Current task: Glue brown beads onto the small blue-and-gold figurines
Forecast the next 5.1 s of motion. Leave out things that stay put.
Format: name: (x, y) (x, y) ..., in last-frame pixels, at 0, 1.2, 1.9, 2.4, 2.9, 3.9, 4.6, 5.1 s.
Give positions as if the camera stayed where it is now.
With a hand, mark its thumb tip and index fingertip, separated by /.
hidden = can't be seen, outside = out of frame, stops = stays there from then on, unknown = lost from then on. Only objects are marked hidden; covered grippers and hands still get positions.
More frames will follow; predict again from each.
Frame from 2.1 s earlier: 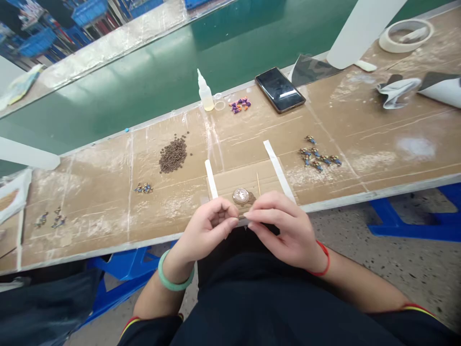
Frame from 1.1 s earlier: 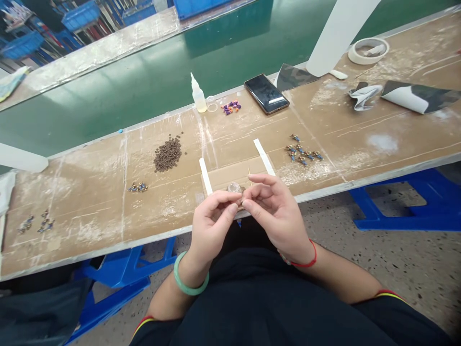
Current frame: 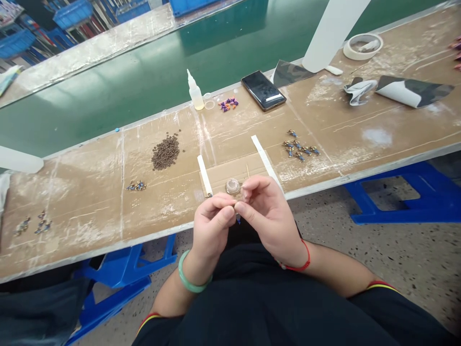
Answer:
small brown bead: (235, 207) (231, 202) (232, 205) (229, 212) (226, 221) (197, 219) (199, 216) (206, 215)
wooden toothpick: (248, 170) (248, 170) (248, 170) (248, 170) (248, 170) (253, 181) (255, 163) (235, 180)
left hand: (235, 208)/(233, 209) (233, 201)/(228, 215) (231, 201)/(232, 220) (232, 215)/(231, 220) (225, 223)/(224, 226) (194, 220)/(201, 226) (197, 216)/(203, 220) (204, 216)/(210, 220)
right hand: (235, 203)/(244, 192) (237, 201)/(232, 205) (239, 203)/(232, 207) (237, 212)/(231, 216) (231, 220)/(224, 222) (248, 175)/(253, 180) (256, 160)/(256, 164) (237, 179)/(238, 184)

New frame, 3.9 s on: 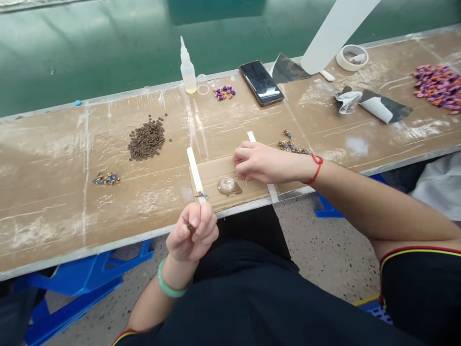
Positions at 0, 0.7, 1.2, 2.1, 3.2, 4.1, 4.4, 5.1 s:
small brown bead: (190, 227) (193, 223) (200, 220) (212, 222) (215, 225) (181, 218) (175, 220) (177, 218)
wooden toothpick: (246, 180) (255, 162) (232, 180) (222, 217) (229, 224) (239, 176) (238, 175) (234, 178)
left hand: (188, 230)/(194, 234) (191, 224)/(197, 227) (198, 223)/(203, 226) (210, 225)/(209, 229) (214, 226)/(213, 229) (181, 218)/(186, 226) (174, 221)/(179, 225) (174, 219)/(180, 222)
right hand: (241, 173)/(246, 179) (257, 160)/(257, 163) (235, 179)/(236, 185) (227, 212)/(224, 219) (238, 216)/(235, 225) (240, 175)/(239, 178) (238, 174)/(237, 179) (234, 178)/(234, 183)

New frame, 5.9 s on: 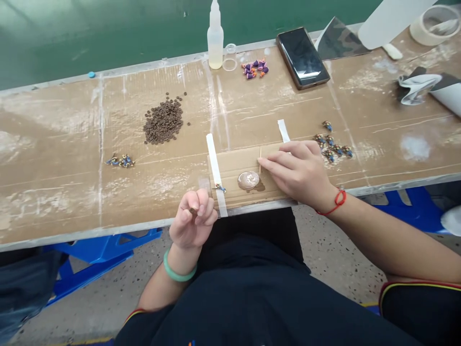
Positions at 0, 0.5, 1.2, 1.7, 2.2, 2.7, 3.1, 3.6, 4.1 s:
small brown bead: (192, 211) (171, 231) (144, 248) (160, 258) (162, 264) (169, 261) (170, 249) (175, 246) (177, 239)
blue-and-gold figurine: (220, 187) (215, 192) (189, 212) (162, 269) (156, 276) (168, 269) (174, 251) (177, 247) (179, 242)
left hand: (192, 212)/(194, 218) (168, 238)/(177, 237) (137, 258)/(152, 248) (158, 272)/(165, 258) (161, 277)/(167, 264) (166, 272)/(174, 260) (173, 251)/(172, 248) (171, 256)/(173, 247) (176, 260)/(173, 250)
right hand: (271, 160)/(260, 161) (223, 183)/(220, 192) (193, 210)/(188, 215) (165, 273)/(169, 278) (166, 281)/(163, 293) (171, 275)/(166, 294) (179, 259)/(170, 276) (186, 251)/(177, 268) (190, 241)/(180, 259)

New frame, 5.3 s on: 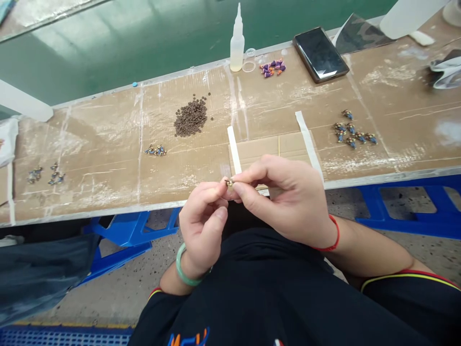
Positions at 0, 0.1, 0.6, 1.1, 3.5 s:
left hand: (224, 208)/(227, 188) (225, 209)/(228, 188) (230, 214)/(230, 191) (235, 213)/(236, 192) unknown
right hand: (237, 184)/(234, 195) (239, 185)/(237, 196) (243, 185)/(242, 201) (246, 185)/(244, 200) unknown

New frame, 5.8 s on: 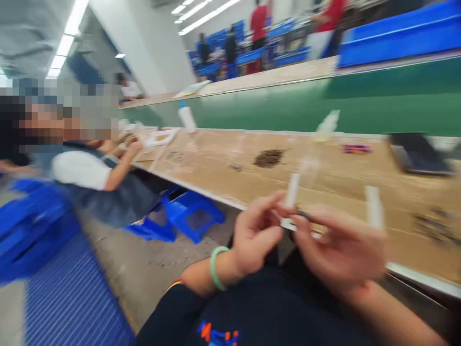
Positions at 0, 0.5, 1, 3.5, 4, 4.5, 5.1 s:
blue-and-gold figurine: hidden (323, 199) outside hidden hidden hidden hidden
blue-and-gold figurine: hidden hidden hidden hidden (273, 184) (278, 181) (292, 204)
left hand: (294, 234)/(290, 197) (301, 208)/(301, 190) (262, 183)/(262, 174) (251, 163)/(253, 163) (280, 182)/(277, 185) (280, 181)/(277, 176) (292, 203)/(294, 204)

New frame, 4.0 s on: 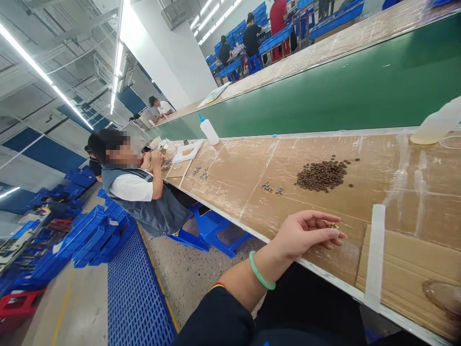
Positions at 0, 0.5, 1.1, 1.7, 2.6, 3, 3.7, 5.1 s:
blue-and-gold figurine: (334, 227) (345, 228) (374, 261) (389, 267) (386, 264) (386, 264) hidden hidden
small brown bead: hidden hidden hidden hidden hidden (328, 188) outside outside
left hand: (351, 234)/(340, 225) (351, 234)/(342, 217) (375, 260)/(379, 264) (387, 269)/(380, 254) (321, 187)/(325, 187) (323, 187)/(325, 191) outside outside

